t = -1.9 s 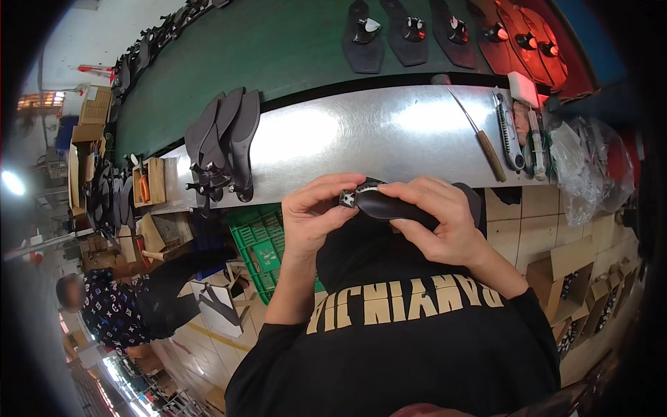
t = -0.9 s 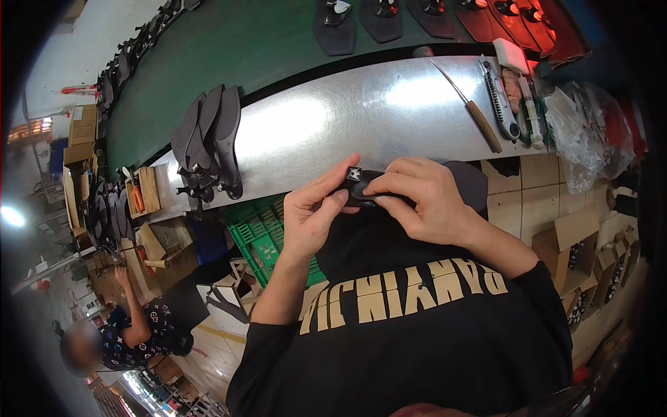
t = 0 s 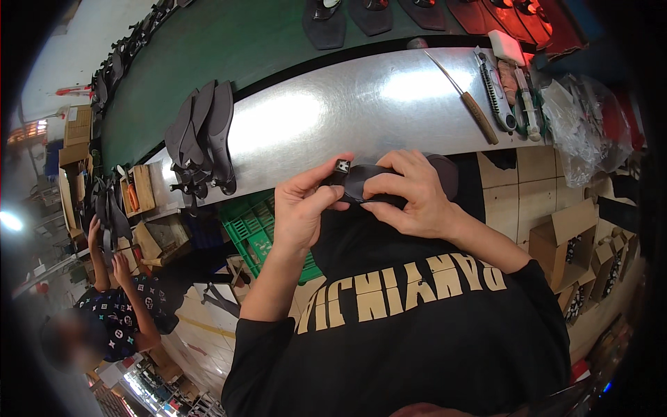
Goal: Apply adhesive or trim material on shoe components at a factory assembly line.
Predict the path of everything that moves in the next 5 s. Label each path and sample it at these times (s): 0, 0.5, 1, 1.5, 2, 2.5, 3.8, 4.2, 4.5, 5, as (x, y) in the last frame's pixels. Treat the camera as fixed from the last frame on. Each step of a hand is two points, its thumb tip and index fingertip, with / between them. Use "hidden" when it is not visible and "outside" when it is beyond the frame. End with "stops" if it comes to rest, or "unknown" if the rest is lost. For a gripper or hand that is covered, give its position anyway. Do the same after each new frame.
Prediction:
wooden-handled awl: (466, 98) (466, 98) (466, 98) (457, 109) (371, 174) (363, 183) (347, 231) (365, 170) (380, 175) (376, 166)
black shoe sole: (391, 182) (405, 181) (399, 172) (329, 112) (342, 88) (396, 108) (290, 97) (341, 102) (289, 123) (263, 129)
glossy black heel: (339, 178) (343, 199) (339, 199) (310, 181) (335, 170) (325, 174) (329, 173) (349, 165) (357, 165) (357, 170)
left hand: (335, 185)/(340, 158) (346, 187)/(357, 175) (354, 187)/(348, 185) (301, 164)/(311, 155) (317, 136)/(337, 136) (284, 148)/(329, 151) (279, 144)/(318, 148) (320, 146)/(350, 133) (339, 162)/(335, 130) (344, 174)/(319, 131)
right hand: (375, 206)/(373, 194) (382, 193)/(379, 169) (372, 196)/(381, 188) (445, 105)/(442, 89) (371, 177)/(360, 145) (369, 182)/(358, 170) (361, 218)/(362, 216) (369, 178)/(347, 150) (381, 169)/(356, 143) (376, 163)/(353, 161)

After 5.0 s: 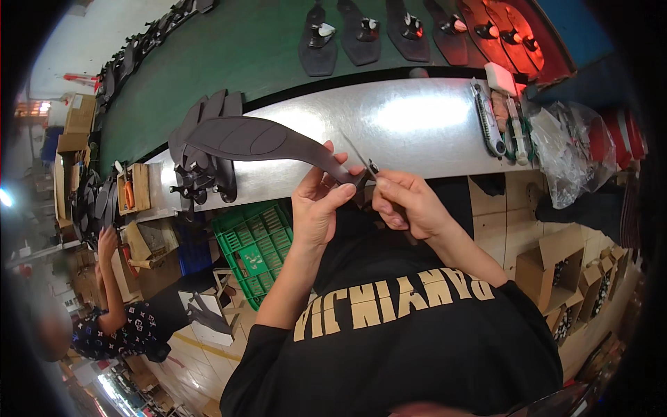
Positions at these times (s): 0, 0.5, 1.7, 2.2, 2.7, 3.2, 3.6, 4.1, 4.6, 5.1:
wooden-handled awl: (380, 185) (451, 120) (468, 121) stops
black shoe sole: (273, 142) (171, 145) stops
glossy black heel: (364, 186) (168, 185) stops
black shoe sole: (318, 46) (318, 46) (433, 148) (393, 204) (393, 205) (389, 207) (395, 214) stops
glossy black heel: (321, 34) (321, 34) (366, 169) (349, 199) (349, 201) (349, 204) (350, 210) (347, 215) (352, 212) (354, 203)
left hand: (351, 189)/(331, 148) (145, 182)/(141, 183) (357, 180)/(358, 158) (340, 209)/(335, 180) (344, 212)/(340, 185) (345, 215)/(342, 190) (346, 221)/(347, 197) (335, 227)/(342, 200) (341, 226)/(350, 197) (343, 213)/(354, 181)
right hand: (381, 181)/(359, 178) (455, 132)/(445, 123) (438, 157)/(453, 141) (389, 228)/(384, 188) (389, 227)/(382, 194) (386, 227)/(379, 196) (384, 232)/(373, 197) (386, 230)/(375, 199) (383, 228)/(374, 199) (380, 218)/(373, 209)

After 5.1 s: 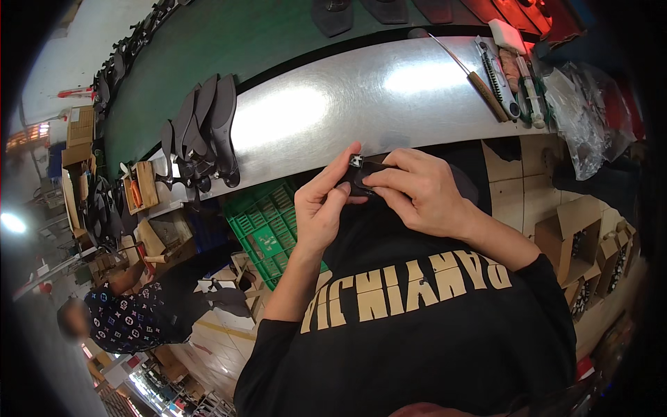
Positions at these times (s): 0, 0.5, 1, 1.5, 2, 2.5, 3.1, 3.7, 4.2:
wooden-handled awl: (471, 76) (471, 76) (471, 76) (471, 76) (471, 76) (471, 76) (457, 81) (383, 177) (366, 193)
black shoe sole: (406, 181) (403, 184) (398, 184) (405, 186) (405, 192) (404, 182) (355, 111) (369, 109) (369, 123)
glossy black heel: (355, 174) (350, 176) (349, 174) (346, 193) (349, 199) (348, 210) (322, 179) (340, 181) (317, 185)
left hand: (345, 186)/(352, 150) (348, 185)/(351, 156) (345, 184)/(346, 151) (339, 182)/(356, 163) (357, 185)/(365, 179) (356, 197)/(360, 187) (312, 166)/(323, 152) (328, 146)/(340, 151) (275, 168)/(327, 164)
right hand: (385, 188)/(375, 179) (384, 208)/(373, 190) (381, 203)/(378, 189) (385, 191)/(386, 170) (380, 197)/(384, 174) (379, 190)/(383, 186) (459, 87)/(457, 71) (382, 179)/(367, 150) (368, 196)/(350, 167)

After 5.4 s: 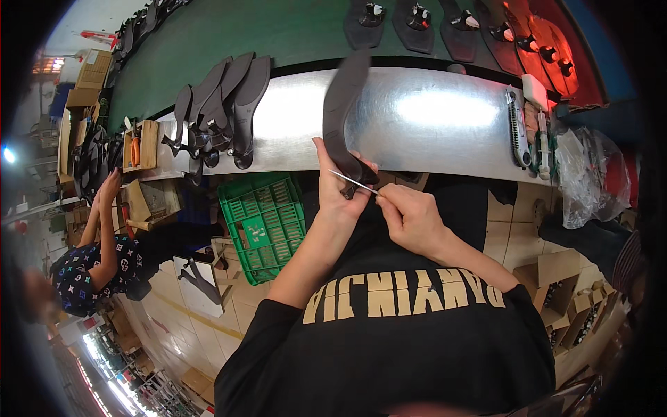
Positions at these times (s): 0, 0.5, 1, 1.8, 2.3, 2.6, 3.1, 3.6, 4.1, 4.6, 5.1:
wooden-handled awl: (380, 195) (396, 186) (481, 118) (496, 123) stops
black shoe sole: (341, 109) (262, 80) (186, 107) stops
glossy black heel: (356, 179) (269, 145) (180, 147) stops
black shoe sole: (365, 23) (365, 23) (365, 23) (381, 65) (447, 150) (450, 137) (408, 177) (407, 183) (421, 190) (431, 195) (432, 192)
glossy black heel: (372, 15) (372, 15) (372, 15) (384, 30) (364, 151) (370, 156) (364, 165) (366, 169) (372, 177) (385, 180) (385, 175)
left hand: (310, 140)/(350, 159) (230, 113)/(245, 112) (151, 123)/(145, 122) (373, 41)/(368, 30) (346, 152)/(351, 134) (349, 164)/(349, 136) (355, 171)/(354, 141) (359, 176)/(359, 148) (362, 192)/(373, 160) (370, 194)/(389, 165) (371, 184)/(388, 152)
right hand: (383, 200)/(389, 200) (400, 192)/(398, 192) (485, 137)/(482, 124) (480, 124)/(477, 109) (440, 168)/(474, 134) (432, 164)/(470, 132) (409, 200)/(411, 153) (411, 202)/(409, 161) (413, 201)/(408, 164) (414, 202)/(407, 169) (410, 198)/(405, 184)

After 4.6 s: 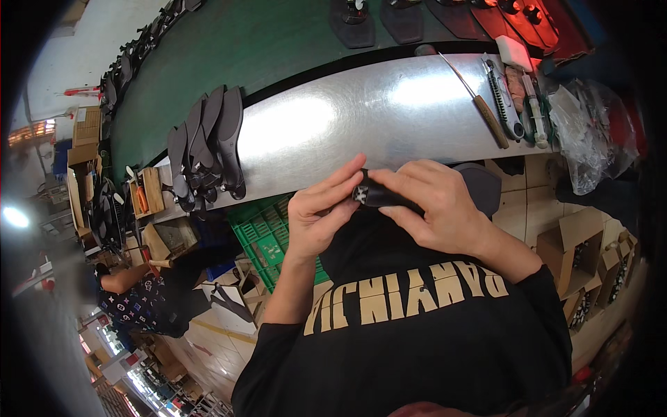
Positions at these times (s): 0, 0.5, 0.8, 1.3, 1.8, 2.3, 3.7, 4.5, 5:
wooden-handled awl: (477, 100) (477, 100) (477, 100) (477, 100) (477, 100) (477, 100) (373, 204) (377, 184) (366, 185)
black shoe sole: (417, 194) (420, 189) (406, 193) (398, 192) (406, 194) (397, 196) (413, 124) (277, 107) (191, 88)
glossy black heel: (364, 191) (365, 183) (351, 186) (345, 184) (350, 202) (343, 217) (339, 190) (342, 183) (226, 157)
left hand: (352, 207)/(361, 177) (352, 196)/(362, 161) (349, 195)/(352, 165) (342, 192)/(345, 161) (350, 193)/(361, 178) (358, 206)/(355, 199) (293, 170)/(337, 172) (294, 154)/(331, 150) (191, 156)/(207, 143)
right hand: (395, 208)/(378, 178) (393, 203)/(384, 191) (386, 219)/(376, 199) (378, 212)/(376, 199) (386, 202)/(386, 178) (377, 212)/(386, 206) (371, 208)/(360, 183) (381, 191)/(378, 187) (371, 191)/(369, 196)

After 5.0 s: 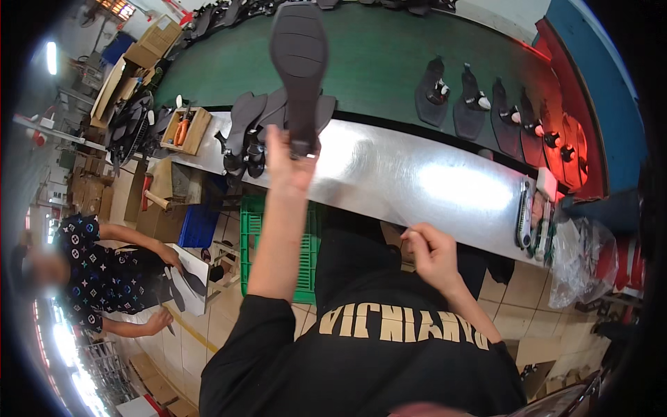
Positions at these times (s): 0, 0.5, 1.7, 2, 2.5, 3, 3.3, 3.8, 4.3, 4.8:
wooden-handled awl: (409, 229) (488, 193) (500, 207) stops
black shoe sole: (300, 73) (252, 110) stops
glossy black heel: (302, 147) (235, 149) stops
black shoe sole: (432, 97) (432, 97) (423, 200) (430, 240) (423, 242) (427, 249) (431, 256) (430, 252) (425, 254) (418, 251)
glossy black heel: (440, 93) (440, 93) (400, 199) (414, 217) (409, 219) (411, 225) (410, 231) (415, 228) (405, 227) (405, 224)
left hand: (272, 127)/(291, 126) (286, 116)/(279, 102) (390, 207)/(395, 186) (402, 222)/(408, 198) (400, 225)/(406, 201) (401, 235)/(410, 214) (395, 240)/(411, 221) (401, 233)/(421, 211) (397, 235)/(413, 209) (403, 225)/(417, 208)
right hand: (411, 235)/(407, 239) (489, 208)/(490, 193) (459, 236)/(478, 219) (444, 255)/(454, 223) (436, 256)/(442, 226) (438, 256)/(444, 227) (437, 257)/(441, 228) (435, 249)/(440, 226) (423, 261)/(426, 247) (420, 257)/(427, 247)

